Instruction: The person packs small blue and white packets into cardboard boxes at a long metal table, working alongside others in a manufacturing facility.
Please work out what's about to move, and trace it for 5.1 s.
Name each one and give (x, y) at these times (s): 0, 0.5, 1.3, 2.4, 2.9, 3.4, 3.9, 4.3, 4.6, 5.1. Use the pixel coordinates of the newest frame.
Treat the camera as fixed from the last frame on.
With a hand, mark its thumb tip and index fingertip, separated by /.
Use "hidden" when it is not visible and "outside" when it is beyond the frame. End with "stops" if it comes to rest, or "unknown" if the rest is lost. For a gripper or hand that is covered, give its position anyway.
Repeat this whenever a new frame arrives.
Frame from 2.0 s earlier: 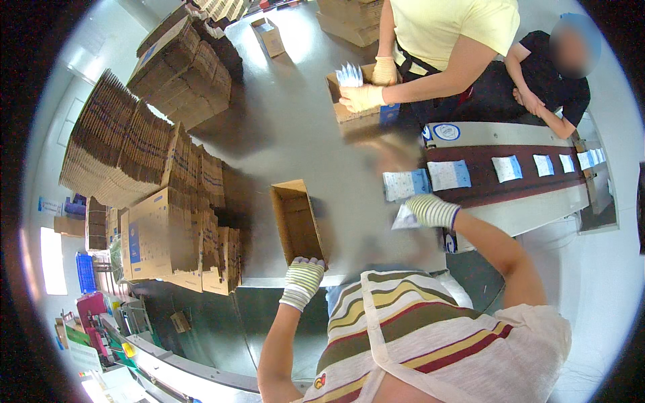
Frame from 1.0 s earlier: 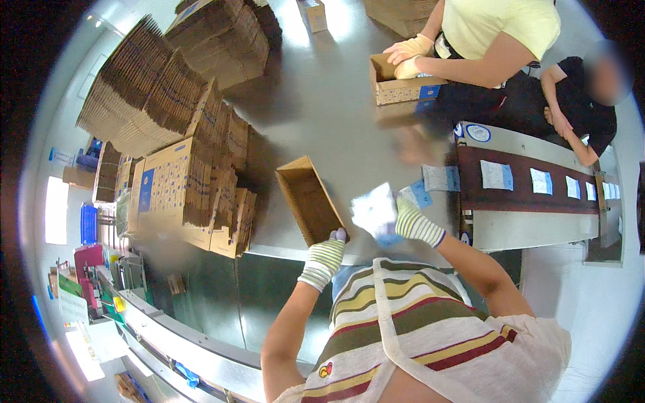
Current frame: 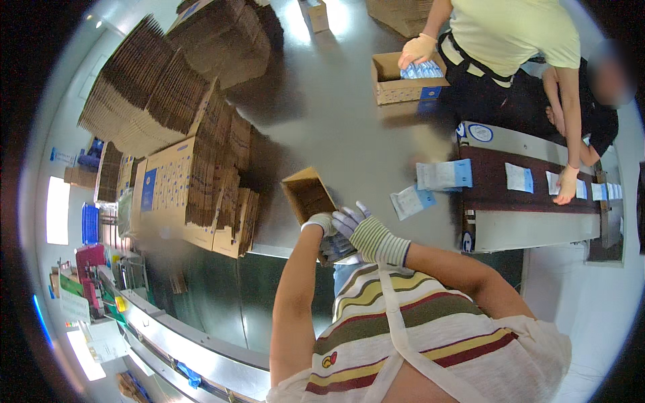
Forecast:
brown cardboard box with blue label: (315, 209) (319, 216) (317, 219) (317, 218) (316, 220) (315, 224) (315, 224) (318, 224) (338, 224) (342, 214)
bunch of blue and white packets: (336, 247) hidden hidden hidden hidden hidden hidden hidden hidden (357, 257)
bunch of blue and white packets: (412, 201) (416, 201) (403, 227) (393, 217) (410, 233) (452, 203) (432, 184) (396, 226) (324, 206) (336, 214)
left hand: (333, 226)/(333, 221) (340, 241)/(334, 238) (336, 242)/(335, 242) (341, 240)/(338, 237) (339, 244)/(336, 242) (339, 247)/(336, 245) (339, 249)/(335, 246) (341, 245)/(339, 242) (352, 232)/(350, 222) (352, 231)/(349, 226)
right hand: (353, 250)/(335, 220) (382, 217)/(387, 200) (411, 230)/(409, 217) (402, 236)/(395, 211) (411, 233)/(411, 218) (452, 203)/(453, 194) (435, 191)/(434, 179) (404, 240)/(398, 216) (332, 220)/(322, 213) (342, 224)/(341, 208)

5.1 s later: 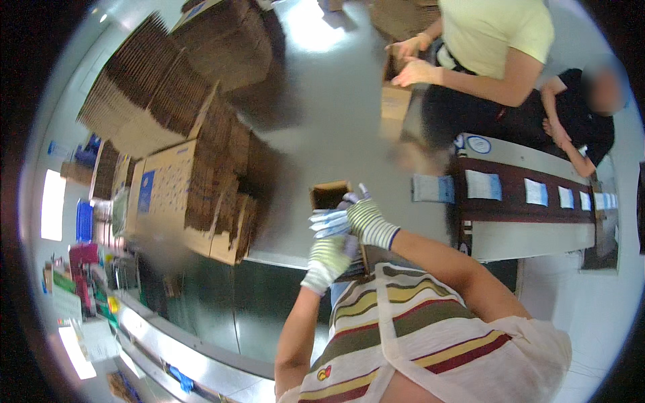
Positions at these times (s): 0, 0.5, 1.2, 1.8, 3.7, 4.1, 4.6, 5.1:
brown cardboard box with blue label: (337, 224) (326, 247) (327, 246) (324, 251) (300, 133) (288, 15) stops
brown cardboard box with blue label: (161, 188) (161, 188) (161, 188) (161, 188) (161, 188) (140, 217) (147, 241) (316, 302)
bunch of blue and white packets: (352, 266) (328, 279) (335, 277) (339, 285) hidden hidden hidden hidden
bunch of blue and white packets: (331, 224) (327, 262) (332, 261) (334, 274) hidden hidden hidden hidden
bunch of blue and white packets: (432, 188) (432, 188) (432, 188) (419, 203) (298, 122) hidden hidden hidden
left hand: (347, 240)/(344, 235) (338, 236)/(332, 218) (332, 225)/(324, 208) (336, 251)/(332, 244) (311, 264)/(302, 254) (206, 184)/(196, 166) (198, 211)/(194, 194) (257, 309)/(243, 292)
right hand: (336, 233)/(336, 217) (344, 249)/(348, 214) (397, 218)/(398, 201) (421, 202)/(423, 191) (316, 156)/(318, 140) (350, 239)/(348, 221) (382, 250)/(383, 233) (388, 168)/(378, 167)

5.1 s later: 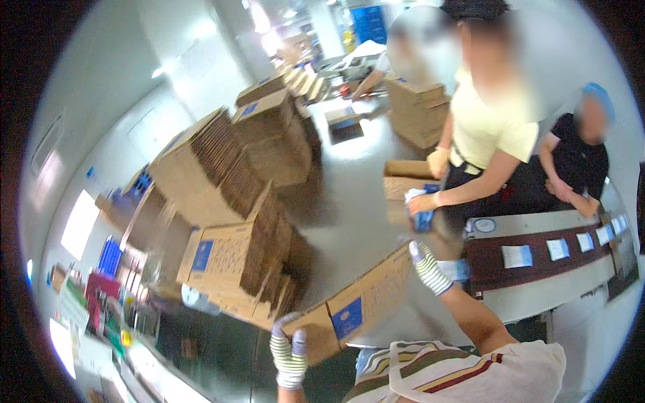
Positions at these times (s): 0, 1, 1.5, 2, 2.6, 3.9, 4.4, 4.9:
brown cardboard box with blue label: (353, 307) (397, 325) (397, 325) (397, 325) (398, 321) (387, 313) (381, 314) (386, 308)
left hand: (303, 329)/(292, 318) (354, 319)/(347, 314) (354, 322)/(345, 317) (356, 321)/(347, 317) (352, 323)/(346, 320) (349, 323)/(339, 316) (383, 334)/(357, 316) (388, 317)/(371, 320)
right hand: (409, 246)/(401, 247) (636, 250)/(637, 256) (556, 249)/(549, 244) (588, 244)/(584, 241) (453, 283)/(436, 287) (415, 307)/(423, 286) (412, 312)/(418, 296) (412, 303)/(423, 298)

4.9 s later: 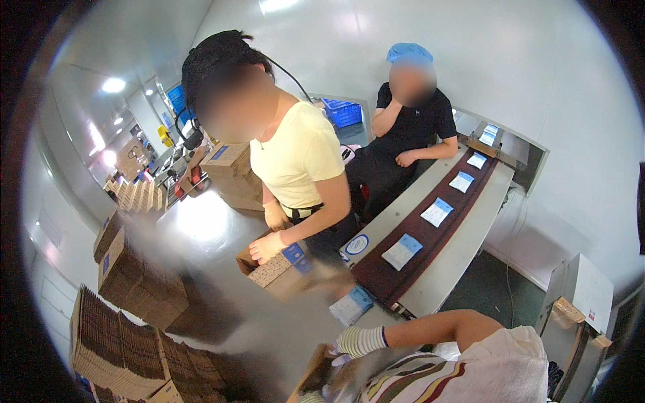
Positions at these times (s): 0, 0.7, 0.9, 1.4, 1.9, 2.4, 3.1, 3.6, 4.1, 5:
brown cardboard box with blue label: (322, 377) (318, 379) (319, 380) (348, 366) (413, 325) (430, 290) (441, 256) (448, 245) (453, 242) (458, 235)
bunch of blue and white packets: hidden hidden hidden (427, 225) (427, 225) (427, 225) (427, 225) (434, 212) (470, 227) (461, 284)
left hand: (328, 386)/(319, 395) (334, 389)/(324, 392) (321, 386)/(314, 391) (378, 366)/(355, 365) (431, 344)/(425, 342) (457, 336)/(449, 321) (485, 282)/(478, 280) (495, 261)/(472, 250) (499, 255)/(487, 246) (492, 226)/(479, 230)
right hand: (335, 364)/(344, 350) (331, 366)/(330, 361) (336, 363)/(334, 357) (368, 342)/(354, 329) (433, 327)/(423, 324) (452, 293)/(442, 295) (496, 266)/(479, 261) (443, 191)/(432, 191) (495, 201)/(482, 200) (472, 252)/(458, 255)

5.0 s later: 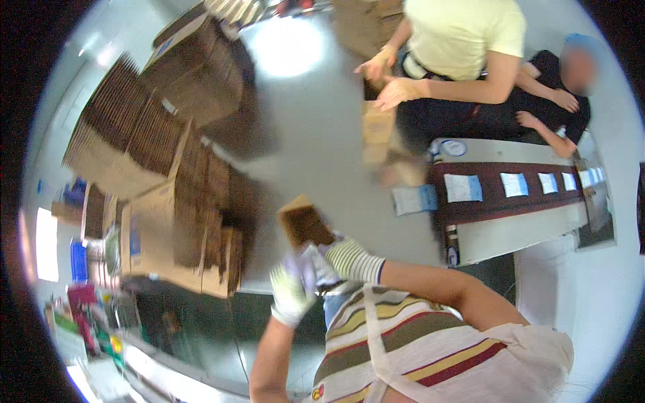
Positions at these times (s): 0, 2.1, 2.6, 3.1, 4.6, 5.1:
brown cardboard box with blue label: (314, 240) (309, 272) (327, 280) (387, 261) (431, 233) (414, 243)
bunch of blue and white packets: (321, 269) (343, 282) (351, 282) (371, 297) (365, 297) (376, 302)
bunch of blue and white packets: (414, 199) (408, 203) (401, 235) (400, 254) (371, 279) (382, 278)
bunch of blue and white packets: hidden hidden (454, 192) (454, 192) (448, 190) (441, 195)
left hand: (319, 263)/(317, 255) (322, 281)/(317, 281) (333, 287)/(327, 274) (358, 265)/(355, 258) (399, 247)/(397, 231) (415, 226)/(408, 213)
right hand: (327, 260)/(322, 250) (415, 199)/(409, 189) (404, 243)/(407, 222) (413, 246)/(402, 245) (452, 188)/(444, 178) (442, 197)/(433, 179)

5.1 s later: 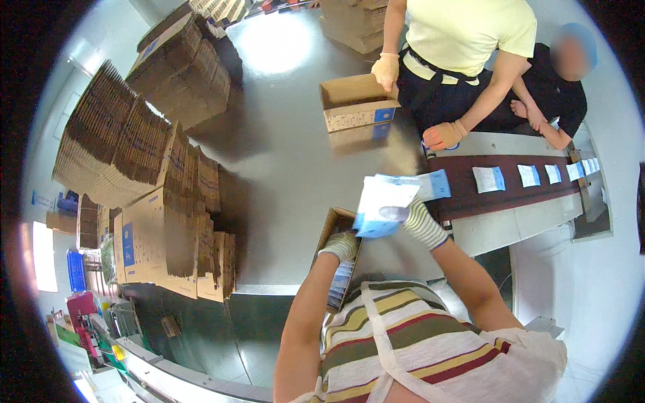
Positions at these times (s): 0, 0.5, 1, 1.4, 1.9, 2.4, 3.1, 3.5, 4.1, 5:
brown cardboard box with blue label: (338, 257) (335, 272) (326, 278) (296, 263) (277, 98) (266, 11) (266, 11) (266, 11) hidden hidden
brown cardboard box with blue label: (140, 239) (140, 239) (140, 239) (140, 239) (140, 239) (129, 243) (301, 335) (322, 281) (315, 270) (305, 256)
bunch of blue and white packets: (334, 297) (334, 305) (331, 297) (326, 271) hidden hidden hidden hidden hidden hidden
bunch of blue and white packets: (342, 275) (341, 285) (335, 275) (318, 254) hidden hidden hidden hidden hidden hidden
bunch of blue and white packets: (384, 206) (352, 241) (336, 250) (309, 234) (284, 88) hidden hidden hidden hidden hidden
left hand: (365, 231)/(361, 218) (361, 244)/(359, 238) (326, 294)/(320, 277) (316, 284)/(318, 276) (261, 263)/(245, 245) (178, 202)/(165, 186) (240, 310)/(228, 291) (290, 273)/(267, 258) (278, 274)/(259, 263) (333, 255)/(318, 242)
right hand: (381, 209)/(378, 189) (351, 256)/(356, 231) (348, 249)/(351, 245) (331, 298)/(330, 288) (293, 121)/(292, 97) (341, 256)/(338, 239) (370, 177)/(353, 168) (364, 223)/(364, 203) (351, 247)/(358, 235) (337, 237)/(332, 219)

